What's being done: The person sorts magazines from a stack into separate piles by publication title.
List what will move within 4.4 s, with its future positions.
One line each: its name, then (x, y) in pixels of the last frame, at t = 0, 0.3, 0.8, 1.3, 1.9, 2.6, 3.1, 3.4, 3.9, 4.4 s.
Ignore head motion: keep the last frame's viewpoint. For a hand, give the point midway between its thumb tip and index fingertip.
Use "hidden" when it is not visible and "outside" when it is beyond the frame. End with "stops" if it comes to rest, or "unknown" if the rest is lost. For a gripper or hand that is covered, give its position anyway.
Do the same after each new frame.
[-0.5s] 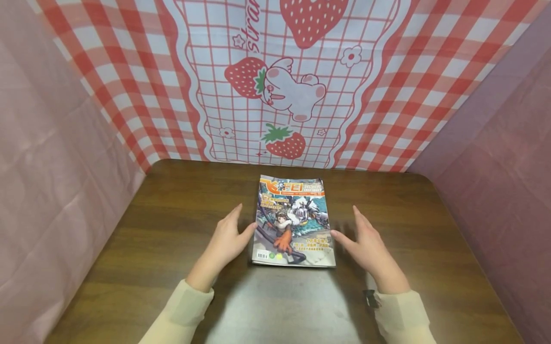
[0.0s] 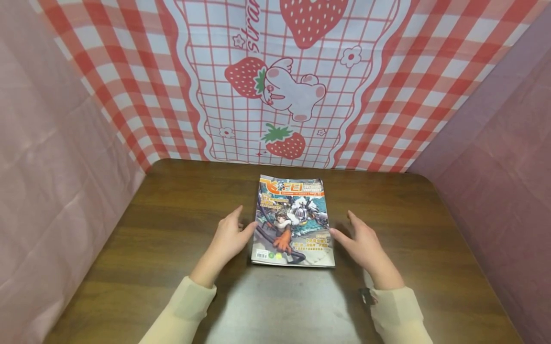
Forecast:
comic magazine with orange title and girl in orange skirt: (292, 219) (292, 219) (292, 219) (292, 219) (292, 220) (292, 218) (295, 218) (295, 217) (297, 212) (307, 209)
left hand: (254, 213) (255, 214) (259, 212) (261, 212) (264, 222) (268, 220) (269, 219) (270, 218) (272, 214) (279, 212)
right hand: (345, 218) (342, 219) (340, 219) (335, 220) (331, 227) (329, 228) (330, 227) (330, 227) (332, 225) (344, 222)

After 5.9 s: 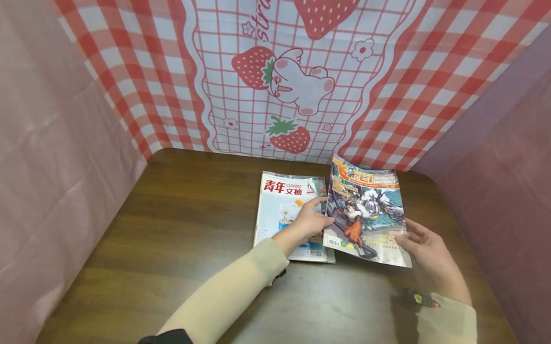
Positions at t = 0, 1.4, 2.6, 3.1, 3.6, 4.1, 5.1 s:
comic magazine with orange title and girl in orange skirt: (366, 210) (399, 221) stops
left hand: (337, 208) (369, 217) unknown
right hand: (403, 226) (439, 234) (441, 233) (440, 237) (440, 238) (433, 226) (383, 211)

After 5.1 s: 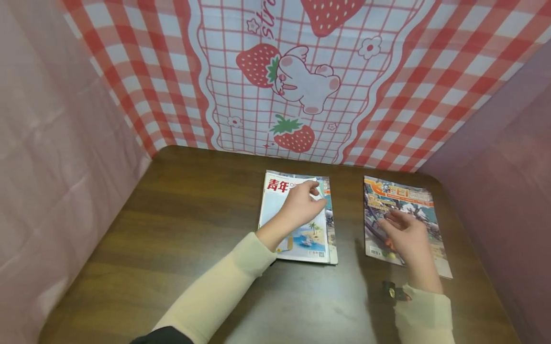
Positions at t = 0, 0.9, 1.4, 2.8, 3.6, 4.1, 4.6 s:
left hand: (327, 191) (270, 193) (259, 202) (268, 208) (269, 215) (267, 209) (267, 209)
right hand: (387, 212) (362, 215) (351, 219) (333, 223) (326, 227) (322, 229) (321, 229)

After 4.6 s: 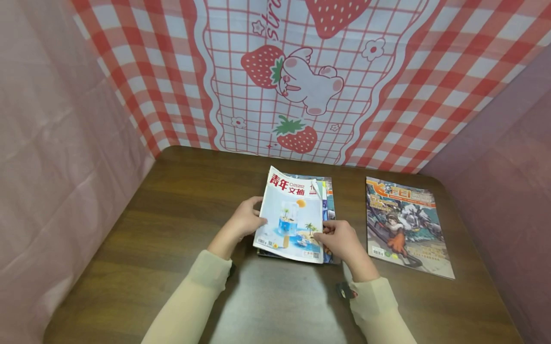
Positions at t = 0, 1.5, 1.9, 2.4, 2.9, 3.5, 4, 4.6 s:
white Youth Digest magazine with red title and popsicle picture: (289, 215) (270, 195) (256, 193) (235, 188) (218, 182) (207, 182) (204, 186) (202, 188)
left hand: (270, 209) (247, 196) (234, 193) (213, 188) (199, 183) (187, 183) (185, 186) (182, 187)
right hand: (324, 229) (304, 208) (290, 204) (268, 197) (251, 193) (237, 191) (232, 195) (230, 201)

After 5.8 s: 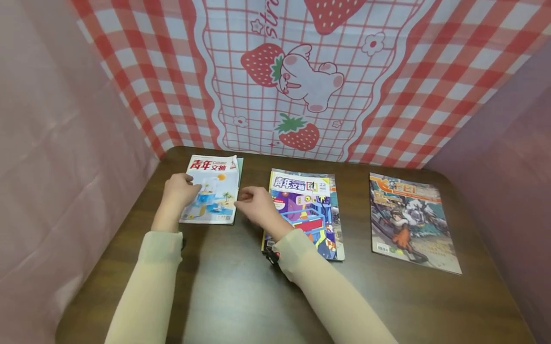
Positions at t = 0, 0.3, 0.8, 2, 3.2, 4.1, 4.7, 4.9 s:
left hand: (202, 183) (220, 182) (240, 185) (264, 199) (269, 188) (275, 177) (278, 179) (277, 184)
right hand: (244, 196) (256, 193) (285, 196) (338, 213) (345, 224) (342, 234) stops

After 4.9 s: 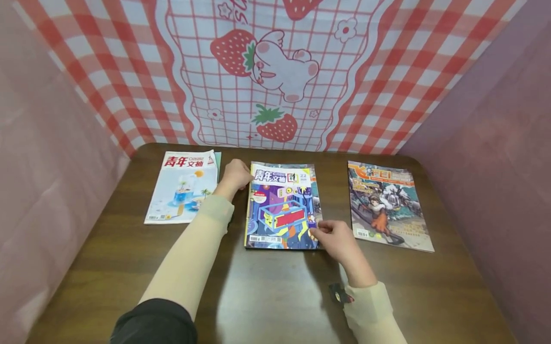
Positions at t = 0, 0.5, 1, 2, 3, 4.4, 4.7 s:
purple illustrated Youth Digest magazine: (282, 205) (281, 206) (279, 205) (277, 205) (275, 203) (246, 225) (235, 233)
left hand: (257, 178) (260, 178) (258, 179) (258, 177) (255, 174) (225, 192) (215, 199)
right hand: (320, 226) (320, 225) (317, 225) (315, 225) (314, 224) (284, 250) (274, 261)

